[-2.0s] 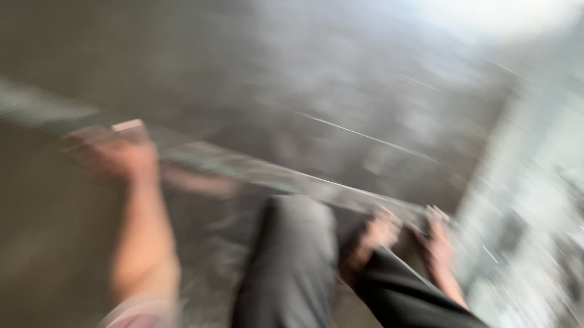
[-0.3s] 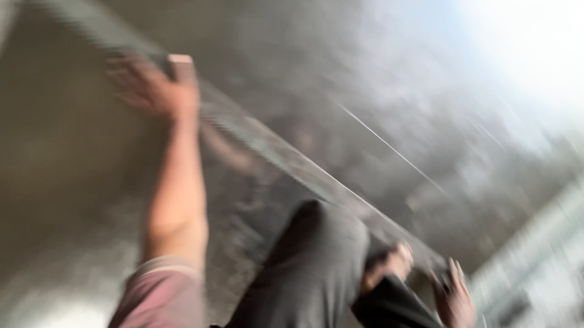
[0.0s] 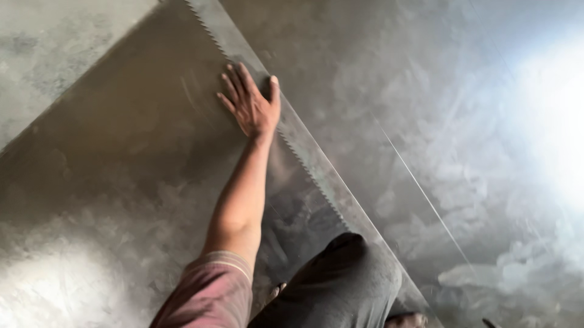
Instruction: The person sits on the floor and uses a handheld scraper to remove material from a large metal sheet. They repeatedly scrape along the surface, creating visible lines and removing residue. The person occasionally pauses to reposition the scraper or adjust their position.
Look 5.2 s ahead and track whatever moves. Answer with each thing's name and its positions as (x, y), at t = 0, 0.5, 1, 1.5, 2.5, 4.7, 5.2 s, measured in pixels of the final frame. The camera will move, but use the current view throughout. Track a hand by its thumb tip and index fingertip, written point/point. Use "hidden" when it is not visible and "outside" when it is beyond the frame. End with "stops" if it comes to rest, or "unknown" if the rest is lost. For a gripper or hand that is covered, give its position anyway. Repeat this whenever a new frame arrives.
long toothed steel saw blade: (288, 126) (286, 124) (282, 118) (283, 119) (296, 137) (348, 186) (375, 164)
small pointed metal scraper: hidden (398, 128) (256, 15) outside (396, 246) hidden hidden
left hand: (274, 80)/(238, 64) (272, 82)/(245, 64) (273, 81)/(249, 64) stops
right hand: (475, 308)/(482, 294) (403, 133)/(400, 129) (257, 19)/(253, 9) outside (401, 252)/(394, 242) outside outside

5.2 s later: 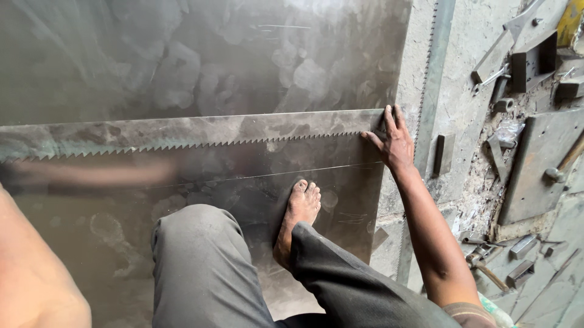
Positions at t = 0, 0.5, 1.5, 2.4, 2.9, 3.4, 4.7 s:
long toothed steel saw blade: (100, 138) (89, 140) (57, 141) (57, 147) (112, 143) (58, 141) outside
small pointed metal scraper: hidden hidden (350, 136) hidden hidden hidden outside
right hand: (364, 134)/(389, 107) (363, 137)/(385, 110) (334, 147)/(356, 100) (342, 150)/(357, 116) (352, 140)/(372, 111) (355, 144)/(369, 115) outside

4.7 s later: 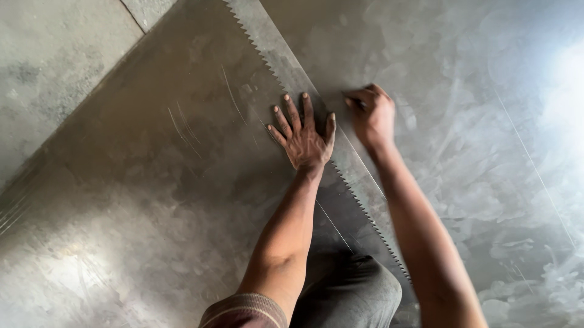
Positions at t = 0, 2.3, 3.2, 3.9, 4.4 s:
long toothed steel saw blade: (345, 159) hidden (373, 208) (297, 217) (285, 202)
right hand: (350, 101)/(348, 93) outside outside outside outside

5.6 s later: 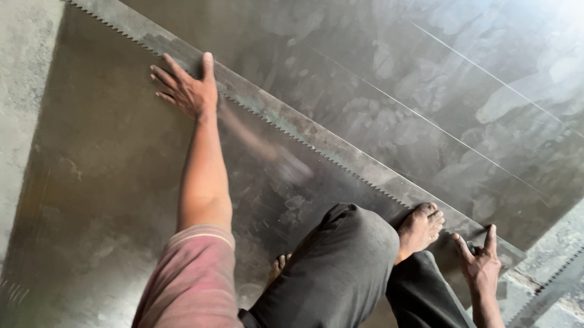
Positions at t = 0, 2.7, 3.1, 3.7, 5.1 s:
long toothed steel saw blade: (269, 109) (287, 136) (263, 117) (231, 93) (224, 87)
small pointed metal scraper: (476, 250) hidden hidden (415, 66) hidden
right hand: (457, 239)/(499, 229) (461, 250)/(505, 243) (473, 258)/(463, 236) (417, 66)/(416, 64) unknown

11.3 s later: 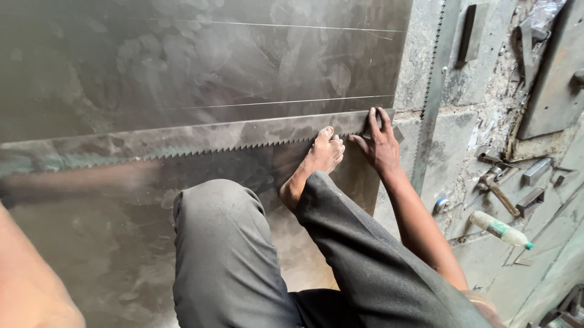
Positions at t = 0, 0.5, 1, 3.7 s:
long toothed steel saw blade: (105, 149) (107, 148) (64, 159) (77, 149)
right hand: (351, 137)/(374, 107) (352, 132)/(375, 103) (350, 135)/(365, 108) (360, 130)/(371, 101)

